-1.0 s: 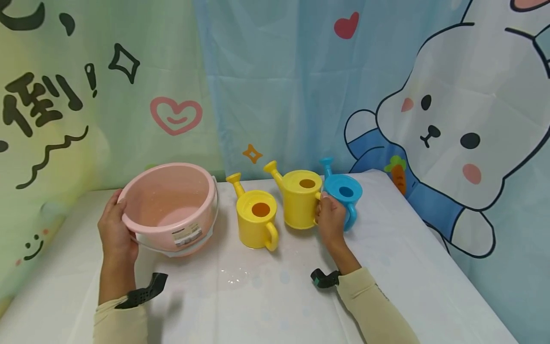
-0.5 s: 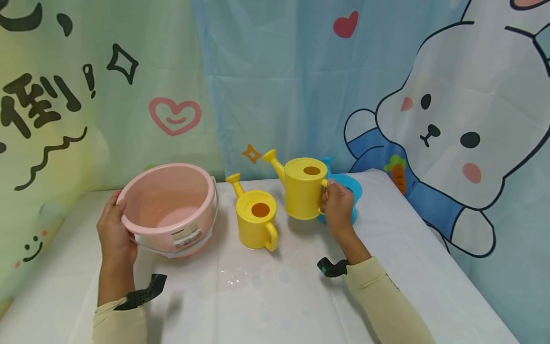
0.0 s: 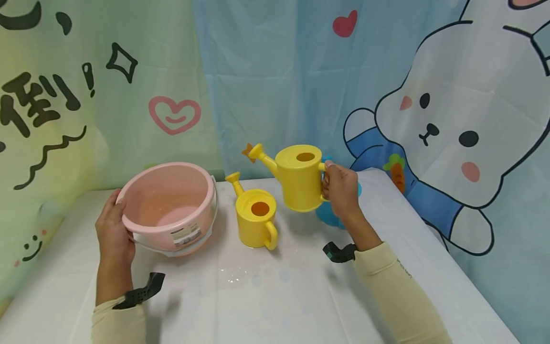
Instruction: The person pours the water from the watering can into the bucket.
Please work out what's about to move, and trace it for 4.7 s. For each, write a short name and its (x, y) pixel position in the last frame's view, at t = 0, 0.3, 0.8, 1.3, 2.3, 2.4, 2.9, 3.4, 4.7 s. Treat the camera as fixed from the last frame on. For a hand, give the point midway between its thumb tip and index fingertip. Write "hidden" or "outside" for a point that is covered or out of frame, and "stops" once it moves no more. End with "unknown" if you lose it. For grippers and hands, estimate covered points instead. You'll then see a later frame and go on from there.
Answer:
yellow watering can: (300, 178) (291, 176) (278, 175) (265, 175) (252, 176) (251, 175) (247, 178) (245, 176) (240, 174)
right hand: (335, 173) (327, 169) (312, 165) (297, 159) (276, 157) (275, 156) (267, 157) (263, 154) (255, 152)

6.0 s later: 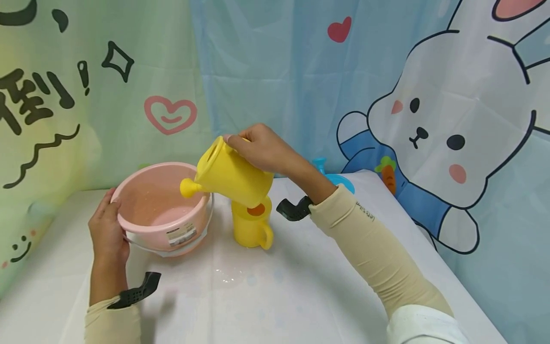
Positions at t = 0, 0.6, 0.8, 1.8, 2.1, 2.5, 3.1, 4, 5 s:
yellow watering can: (234, 173) (234, 171) (234, 170) (233, 172) (233, 172) (230, 168) (227, 168) stops
right hand: (241, 152) (242, 150) (241, 150) (240, 147) (240, 147) (238, 143) (232, 143) stops

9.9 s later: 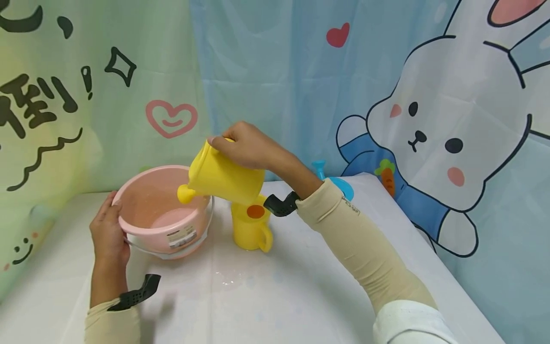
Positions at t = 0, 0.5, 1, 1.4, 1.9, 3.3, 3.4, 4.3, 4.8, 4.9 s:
yellow watering can: (226, 175) (231, 171) (236, 170) (251, 171) (268, 169) (298, 189) (298, 191) (292, 205) stops
right hand: (231, 152) (240, 150) (261, 147) (281, 150) (302, 152) (327, 180) (326, 182) (315, 194) (313, 199) (313, 201)

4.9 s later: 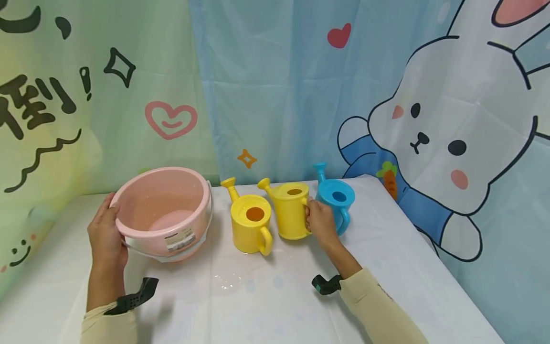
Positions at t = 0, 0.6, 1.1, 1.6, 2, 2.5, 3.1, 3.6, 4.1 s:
yellow watering can: (291, 211) (295, 216) (294, 218) (296, 221) stops
right hand: (314, 204) (318, 213) (319, 219) (320, 226) (321, 230) (321, 230) (325, 222) (360, 207) (366, 206)

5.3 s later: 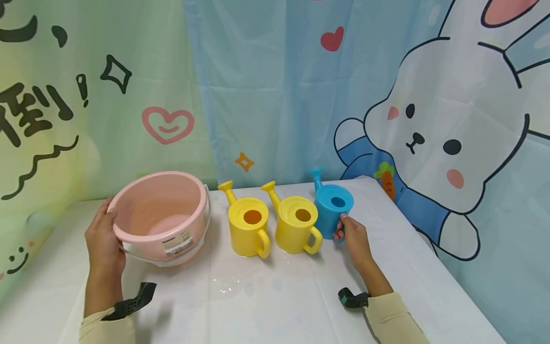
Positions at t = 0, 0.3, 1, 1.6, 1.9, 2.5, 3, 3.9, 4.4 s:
blue watering can: (332, 211) (334, 215) (337, 219) (340, 205) (343, 193) (326, 182) (302, 179) (271, 181) (255, 178)
right hand: (344, 220) (353, 221) (362, 222) (367, 207) (370, 195) (359, 179) (336, 171) (301, 165) (279, 158)

